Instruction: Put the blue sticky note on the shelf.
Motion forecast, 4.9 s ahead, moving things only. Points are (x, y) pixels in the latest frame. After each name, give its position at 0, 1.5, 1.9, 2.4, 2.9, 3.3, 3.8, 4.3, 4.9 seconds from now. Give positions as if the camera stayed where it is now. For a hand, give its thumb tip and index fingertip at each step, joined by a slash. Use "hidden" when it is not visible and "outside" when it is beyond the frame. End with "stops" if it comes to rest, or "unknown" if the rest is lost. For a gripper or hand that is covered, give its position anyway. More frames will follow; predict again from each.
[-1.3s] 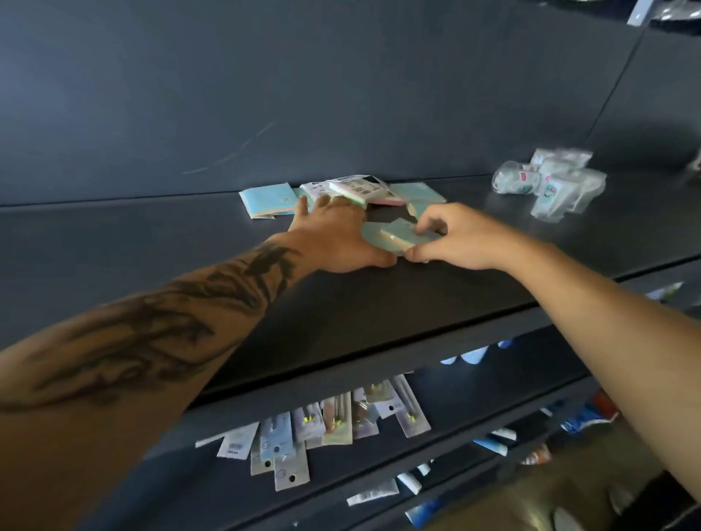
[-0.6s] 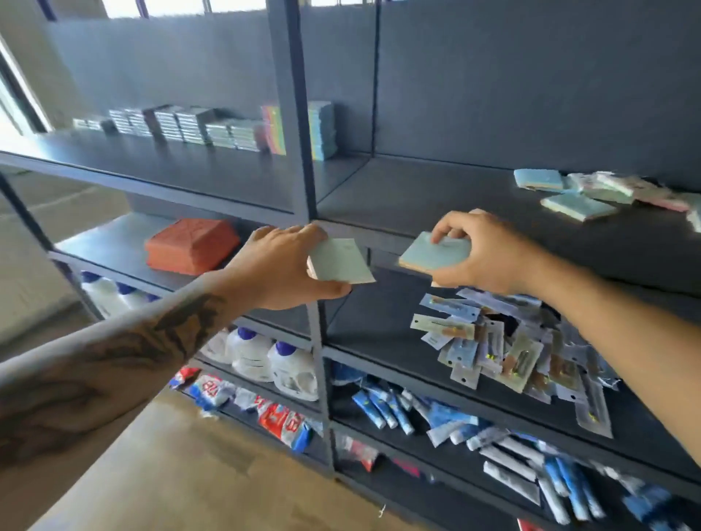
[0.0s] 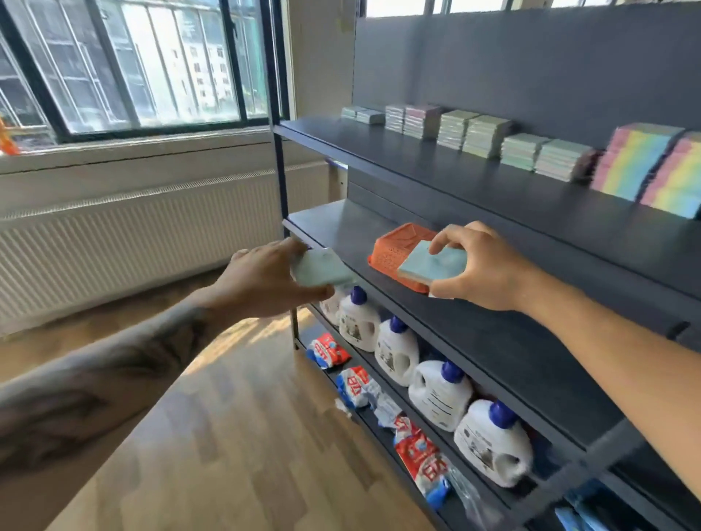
blue sticky note pack: (320, 268) (470, 145) (468, 135) (480, 114) (471, 120) (475, 117) (469, 119) (417, 103) (348, 100)
blue sticky note pack: (433, 264) (500, 152) (493, 156) stops
left hand: (336, 288)/(312, 254) (470, 167)/(493, 162) (466, 166)/(484, 157) (477, 146)/(495, 118) (483, 124)/(489, 132) (482, 128)/(485, 139) (480, 129)/(490, 138) (426, 114)/(432, 124) (343, 121)/(347, 124)
right hand: (431, 290)/(431, 253) (495, 175)/(510, 165) (477, 174)/(490, 149) (491, 151)/(514, 114) (495, 132)/(502, 126) (498, 137)/(502, 139) (469, 152)/(492, 128) (421, 132)/(441, 116) (352, 115)/(366, 106)

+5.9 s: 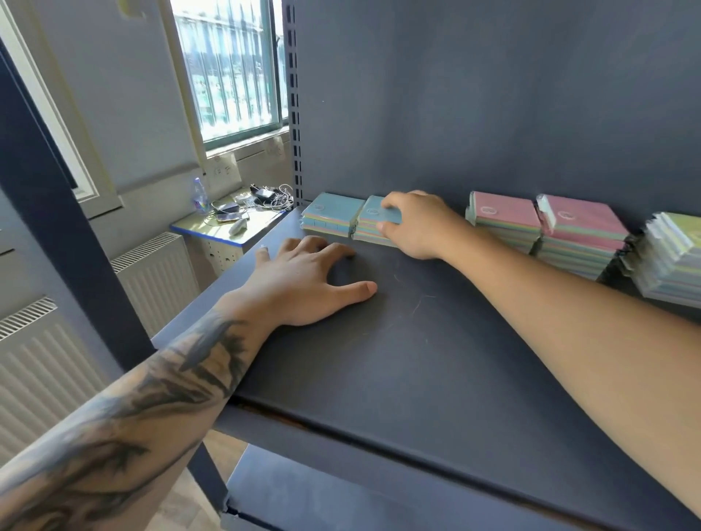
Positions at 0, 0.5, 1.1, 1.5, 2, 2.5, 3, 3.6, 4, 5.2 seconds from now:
blue sticky note pack: outside outside outside outside outside outside outside outside outside (322, 201)
left hand: (375, 282)/(356, 251) (378, 282)/(357, 249) outside/(694, 347) outside outside outside outside outside (592, 396)/(537, 329) (331, 288)/(310, 259)
right hand: (381, 221)/(385, 201) (384, 225)/(386, 190) outside outside outside outside outside outside outside/(695, 344) (316, 214)/(331, 198)

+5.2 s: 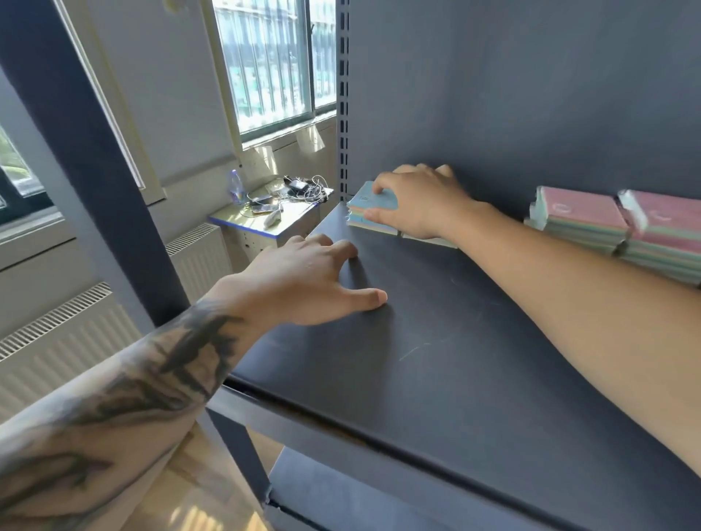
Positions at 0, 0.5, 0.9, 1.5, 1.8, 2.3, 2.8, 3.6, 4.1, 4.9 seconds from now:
left hand: (386, 292)/(359, 259) (389, 290)/(363, 258) (560, 359)/(518, 301) unknown
right hand: (365, 210)/(379, 194) (371, 211)/(378, 183) (595, 341)/(571, 305) unknown

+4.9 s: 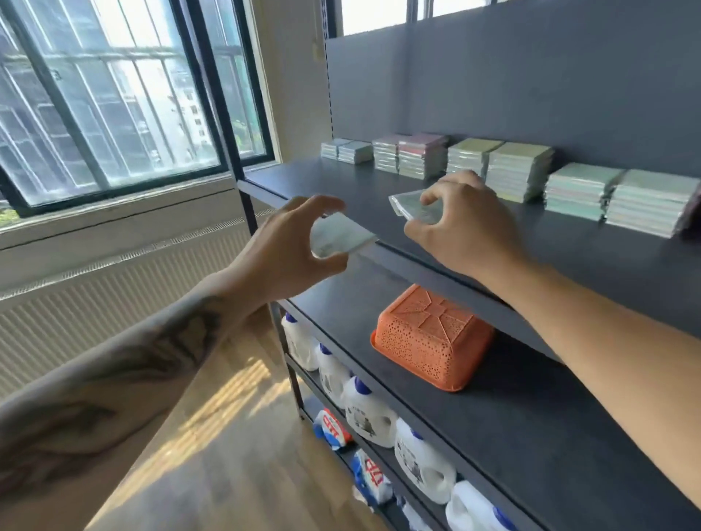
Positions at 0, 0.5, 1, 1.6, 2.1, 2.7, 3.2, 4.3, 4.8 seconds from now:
blue sticky note pack: (341, 234) (466, 213) (463, 217) (474, 203) (481, 195) (465, 184) (342, 152) (361, 147) (356, 149)
blue sticky note pack: (417, 207) (537, 210) (524, 217) (518, 218) (518, 218) (518, 218) hidden hidden hidden
left hand: (346, 259)/(345, 205) (462, 218)/(478, 193) (440, 225)/(490, 193) (453, 217)/(491, 166) (460, 212)/(487, 161) (443, 200)/(471, 155) (324, 167)/(340, 125) (323, 166)/(328, 165) (329, 149)/(332, 151)
right hand: (412, 220)/(422, 202) (521, 220)/(542, 210) (491, 215)/(518, 214) (464, 223)/(495, 183) (474, 217)/(501, 175) (452, 207)/(471, 161) (327, 165)/(337, 141) (350, 149)/(358, 142) (346, 153)/(354, 144)

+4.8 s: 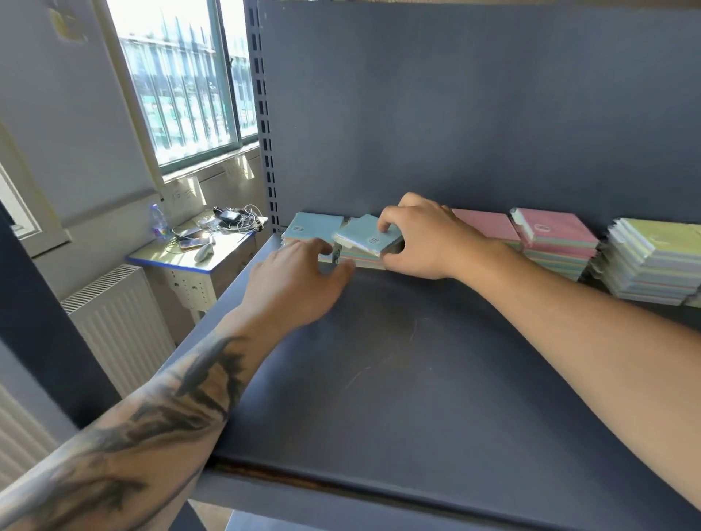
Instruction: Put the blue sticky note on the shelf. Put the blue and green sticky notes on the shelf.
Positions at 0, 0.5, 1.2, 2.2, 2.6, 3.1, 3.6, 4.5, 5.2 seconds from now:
blue sticky note pack: (368, 234) (369, 237) (365, 226) (380, 226) stops
blue sticky note pack: hidden hidden hidden outside outside outside (479, 314) (313, 223) (321, 228)
left hand: (352, 256)/(330, 248) (351, 251)/(341, 265) (374, 296)/(343, 274) outside outside outside (428, 395)/(368, 300) (331, 354)/(311, 302) (421, 355)/(388, 295)
right hand: (383, 256)/(380, 231) (364, 262)/(375, 236) (356, 237)/(369, 222) outside outside outside (491, 363)/(468, 297) (312, 239)/(317, 217) (444, 286)/(424, 258)

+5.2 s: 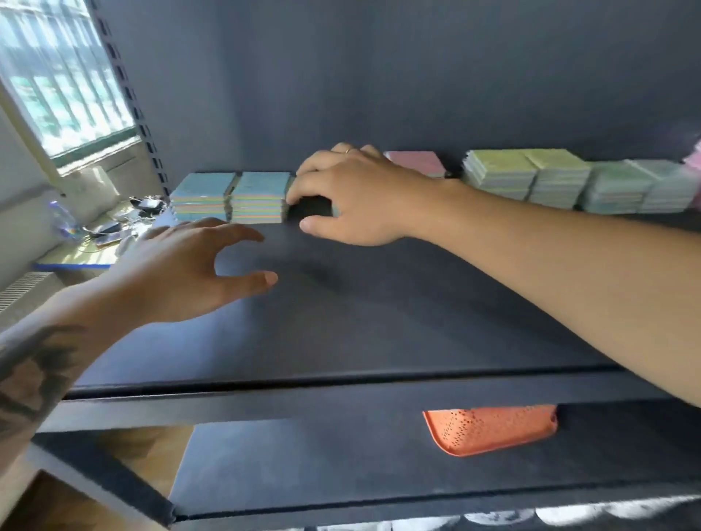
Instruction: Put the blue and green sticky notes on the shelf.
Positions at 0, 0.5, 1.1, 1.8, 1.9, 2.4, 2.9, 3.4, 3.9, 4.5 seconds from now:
left hand: (279, 275)/(267, 238) outside outside outside outside outside outside outside outside outside
right hand: (303, 219)/(290, 200) outside outside outside outside outside outside outside outside outside

